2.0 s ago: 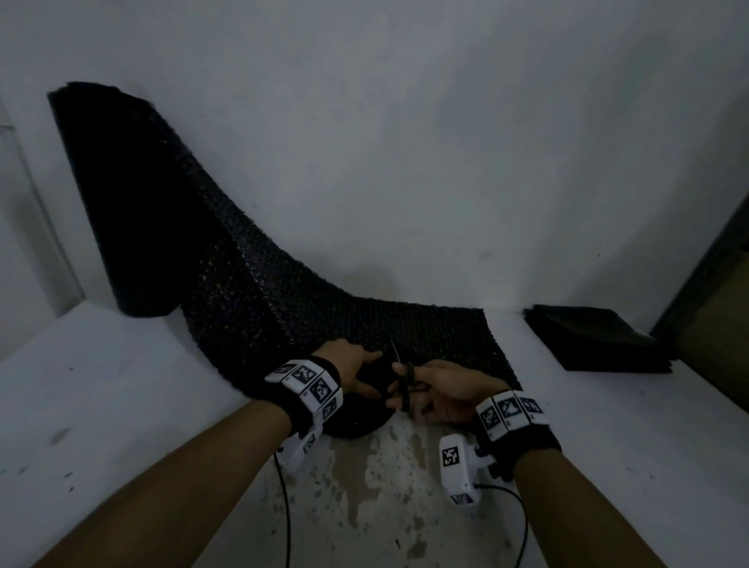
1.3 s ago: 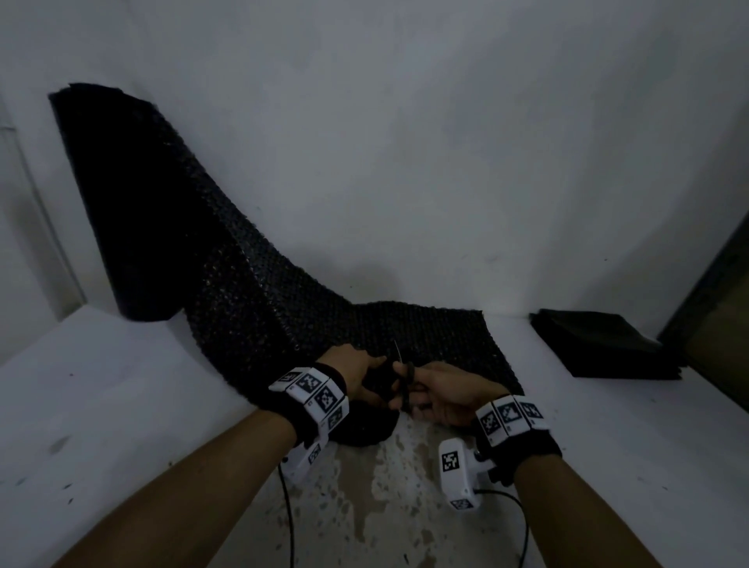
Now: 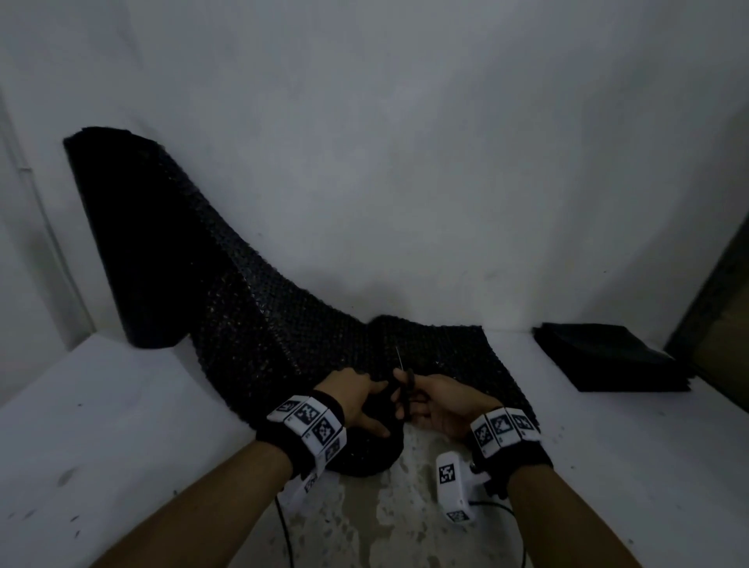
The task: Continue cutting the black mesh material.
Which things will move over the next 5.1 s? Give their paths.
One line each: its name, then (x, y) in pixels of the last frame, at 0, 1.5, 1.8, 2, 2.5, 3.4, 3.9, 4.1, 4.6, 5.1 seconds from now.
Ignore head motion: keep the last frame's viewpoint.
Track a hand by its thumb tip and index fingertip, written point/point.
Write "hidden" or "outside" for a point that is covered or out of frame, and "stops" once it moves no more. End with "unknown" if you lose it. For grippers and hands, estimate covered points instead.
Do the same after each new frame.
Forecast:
scissors: (405, 379) (404, 381) (402, 383) (402, 382) (404, 377) (399, 366) (410, 365) (418, 364) (426, 339) (426, 342)
black mesh roll with unrolled sheet: (238, 307) (235, 303) (233, 307) (234, 304) (238, 305) (239, 307) (240, 307) (245, 297) (233, 286) (228, 284)
left hand: (388, 434)/(386, 378) (383, 393)/(376, 354) (369, 374)/(369, 361) (376, 362)/(383, 345) (382, 394)/(383, 356) (383, 399)/(387, 352) (390, 279)/(384, 269) (399, 278)/(395, 284) (406, 261)/(410, 268) (400, 254)/(401, 251)
right hand: (392, 370)/(393, 399) (393, 381)/(390, 395) (393, 386)/(388, 396) (394, 387)/(388, 397) (394, 373)/(392, 396) (389, 371)/(381, 381) (402, 385)/(394, 379) (415, 391)/(401, 380) (422, 358)/(403, 349) (419, 373)/(406, 363)

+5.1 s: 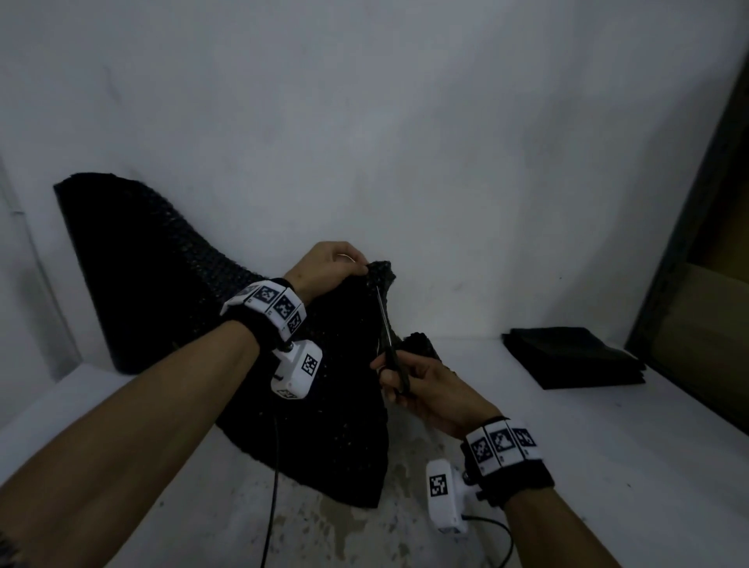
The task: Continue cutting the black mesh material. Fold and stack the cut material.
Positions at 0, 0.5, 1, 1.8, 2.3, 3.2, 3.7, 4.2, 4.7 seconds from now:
scissors: (390, 347) (391, 335) (390, 329) (387, 326) (385, 319) (388, 323) (388, 335) (360, 355) (330, 388)
black mesh roll with unrolled sheet: (208, 305) (206, 300) (204, 299) (204, 296) (202, 298) (203, 305) (216, 331) stops
rectangular black mesh piece: hidden hidden hidden hidden hidden (395, 397) (395, 397) (428, 360) (436, 391)
left hand: (364, 271)/(365, 268) (369, 265)/(367, 263) (370, 275)/(368, 270) (369, 273)/(366, 263) (368, 274)/(366, 264) (356, 296)/(355, 287) (407, 351)/(401, 364) (374, 371)/(364, 385) (353, 417)/(318, 413)
right hand: (384, 375)/(373, 368) (386, 360)/(370, 353) (388, 348)/(370, 347) (378, 350)/(372, 352) (377, 337)/(369, 341) (379, 343)/(368, 345) (378, 363)/(377, 371) (392, 382)/(387, 385) (446, 436)/(434, 404)

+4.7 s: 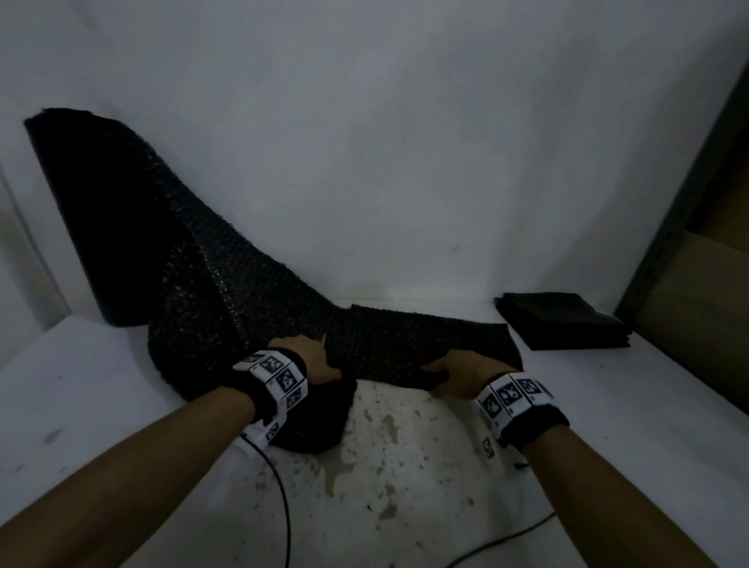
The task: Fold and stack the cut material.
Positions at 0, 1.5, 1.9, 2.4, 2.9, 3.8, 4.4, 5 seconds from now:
rectangular black mesh piece: (427, 348) (433, 353) (436, 353) (447, 379) (446, 376) stops
left hand: (344, 370)/(310, 367) (389, 352)/(379, 374) (371, 347)/(354, 353) (392, 363)/(383, 372) (389, 373)/(383, 375) (379, 393)/(365, 384) (374, 391)/(367, 386) (378, 388)/(372, 379)
right hand: (435, 391)/(425, 361) (474, 388)/(470, 385) (471, 392)/(467, 365) (487, 391)/(496, 394) (499, 388)/(500, 390) (489, 373)/(491, 379) (493, 378)/(497, 377) (493, 376)/(499, 382)

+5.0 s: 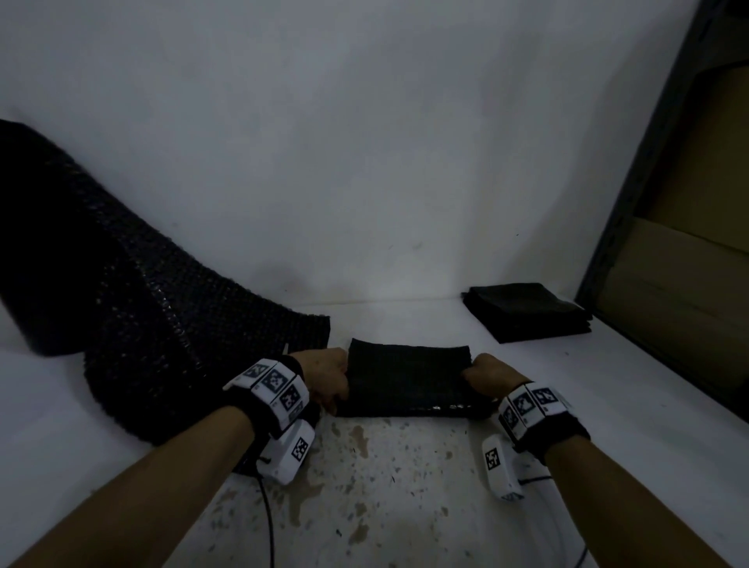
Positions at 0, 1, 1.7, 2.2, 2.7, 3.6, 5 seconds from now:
scissors: (286, 350) (284, 353) (281, 370) stops
rectangular black mesh piece: (410, 379) (399, 378) (408, 378) (415, 383) (412, 378) (503, 282) (521, 303)
left hand: (345, 399)/(339, 390) (351, 396)/(352, 381) (394, 425)/(394, 362) (387, 414)/(386, 365) (389, 413)/(385, 365) (485, 289)/(478, 290) (528, 320)/(512, 292)
right hand: (462, 374)/(469, 380) (405, 397)/(411, 355) (410, 415)/(414, 365) (479, 421)/(467, 375) (446, 389)/(467, 387) (550, 285)/(541, 283) (527, 308)/(528, 296)

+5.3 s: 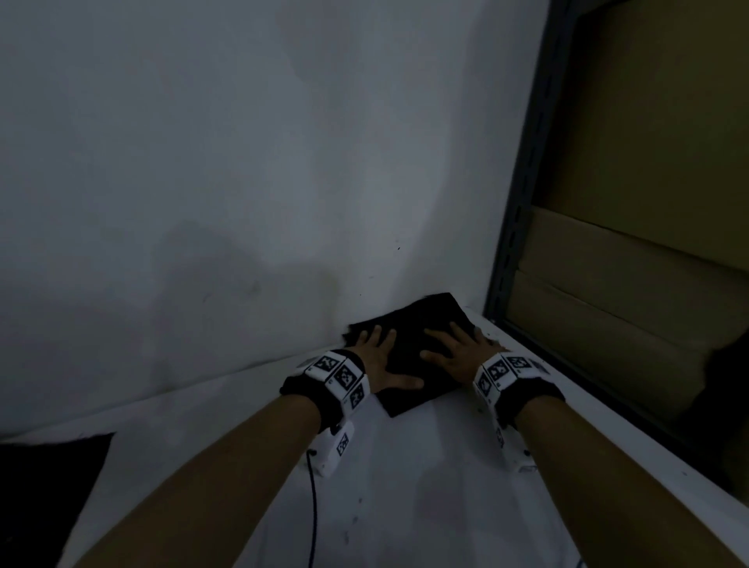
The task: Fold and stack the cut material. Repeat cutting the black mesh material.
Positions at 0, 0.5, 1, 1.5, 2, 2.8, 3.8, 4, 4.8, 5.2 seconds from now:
scissors: outside outside outside outside (163, 535) (258, 458) (203, 489) (216, 491) (198, 548) outside
black mesh roll with unrolled sheet: (37, 498) (37, 498) (37, 498) outside outside outside outside outside outside outside
left hand: (419, 386)/(391, 330) (304, 387)/(286, 371) outside outside outside outside/(73, 541) outside/(92, 524) outside/(76, 542) outside outside
right hand: (420, 353)/(427, 328) (373, 358)/(388, 367) outside outside outside (237, 515)/(263, 498) (205, 547)/(218, 515) (219, 541)/(231, 509) outside outside

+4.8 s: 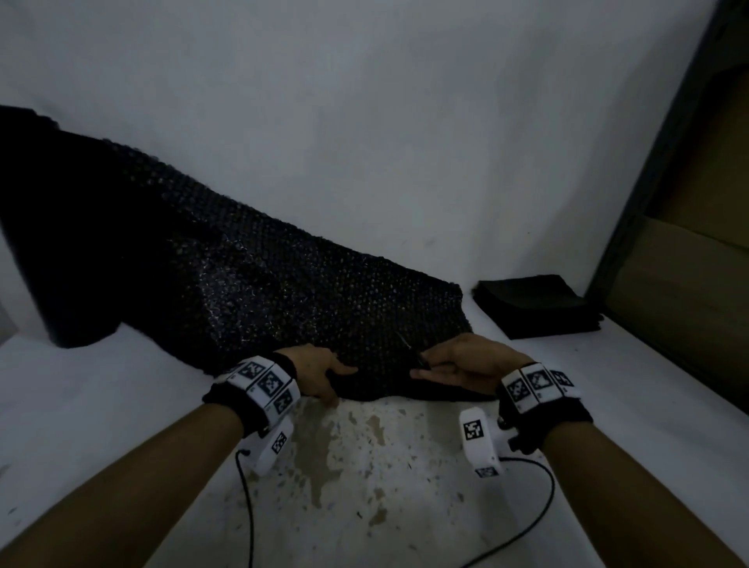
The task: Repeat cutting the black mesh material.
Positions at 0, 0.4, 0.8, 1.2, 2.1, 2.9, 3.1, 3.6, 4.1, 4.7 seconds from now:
scissors: (417, 357) (406, 365) (401, 390) (397, 413) (385, 395) (385, 396) (387, 399) (385, 392) (380, 377) (378, 381)
left hand: (338, 399)/(354, 366) (344, 386)/(358, 364) (354, 384)/(369, 363) (357, 379)/(364, 374) (354, 375)/(358, 379) (355, 375)/(361, 380) (359, 377)/(361, 379) (358, 378)/(360, 377) (359, 374)/(360, 373) (355, 369)/(357, 370)
right hand: (422, 360)/(416, 362) (407, 376)/(395, 383) (395, 384)/(384, 417) (391, 401)/(380, 442) (377, 384)/(366, 412) (377, 389)/(370, 410) (379, 394)/(368, 415) (378, 380)/(367, 413) (370, 367)/(363, 393) (373, 373)/(363, 395)

